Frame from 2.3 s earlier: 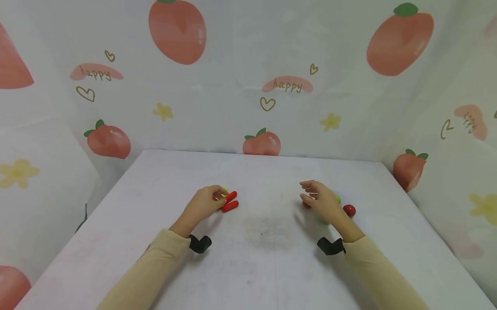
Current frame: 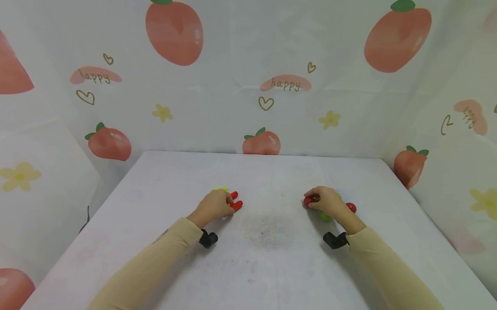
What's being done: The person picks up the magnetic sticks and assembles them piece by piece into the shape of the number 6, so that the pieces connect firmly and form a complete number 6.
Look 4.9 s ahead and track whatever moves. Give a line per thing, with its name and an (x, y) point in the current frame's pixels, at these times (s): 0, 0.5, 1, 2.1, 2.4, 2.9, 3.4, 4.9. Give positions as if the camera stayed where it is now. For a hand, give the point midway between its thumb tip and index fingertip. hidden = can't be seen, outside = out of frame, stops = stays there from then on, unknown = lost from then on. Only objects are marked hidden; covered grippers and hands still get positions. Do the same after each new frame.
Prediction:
red magnetic stick: (236, 206) (253, 207) (254, 204) stops
red magnetic ball: (308, 201) (309, 201) (308, 201) (308, 202) (307, 202) (290, 199) (275, 203) (270, 204)
left hand: (230, 212) (247, 211) (249, 207) stops
right hand: (306, 202) (306, 202) (306, 202) (306, 202) (304, 202) (288, 199) (273, 202) (267, 204)

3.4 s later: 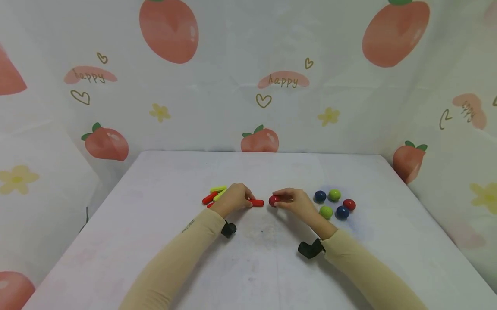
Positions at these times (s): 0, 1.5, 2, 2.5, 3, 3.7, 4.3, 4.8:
right hand: (272, 200) (266, 202) (266, 202) (266, 202) (271, 198) (305, 183) (321, 201) (323, 206)

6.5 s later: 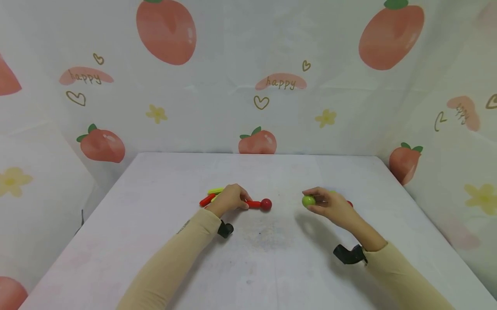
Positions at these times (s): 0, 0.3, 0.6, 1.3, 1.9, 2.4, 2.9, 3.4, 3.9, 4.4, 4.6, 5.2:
green magnetic ball: (308, 201) (298, 192) (281, 192) (258, 217) (257, 222) stops
right hand: (305, 203) (294, 194) (276, 193) (253, 218) (252, 224) (252, 224) (251, 224) (252, 224) (257, 209) (262, 202) stops

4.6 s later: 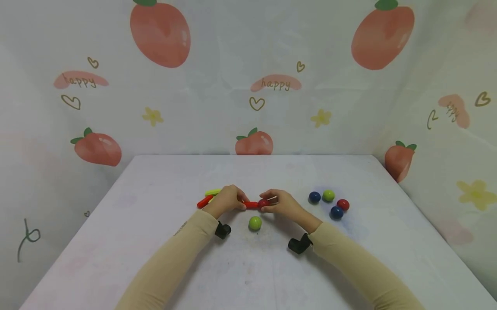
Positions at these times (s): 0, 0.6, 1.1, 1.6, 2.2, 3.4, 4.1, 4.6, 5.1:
green magnetic ball: (255, 224) (255, 224) (255, 224) (255, 224) (254, 223) (233, 204) stops
left hand: (244, 208) (244, 207) (250, 200) (256, 219) (256, 225) (233, 205) stops

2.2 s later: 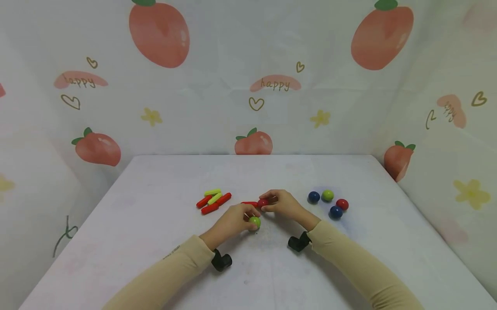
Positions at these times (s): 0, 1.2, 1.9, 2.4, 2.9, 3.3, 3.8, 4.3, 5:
green magnetic ball: (254, 223) (233, 204) stops
left hand: (256, 225) (233, 205) (235, 205) (236, 205) (236, 205) (235, 204) (215, 190) (209, 207) (212, 212)

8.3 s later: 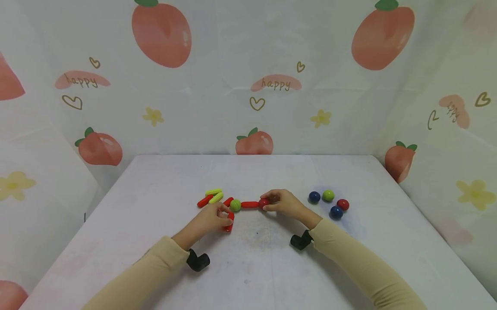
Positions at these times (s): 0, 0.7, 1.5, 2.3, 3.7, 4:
right hand: (260, 205) (259, 205) (260, 205) (260, 204) (316, 204) (322, 207)

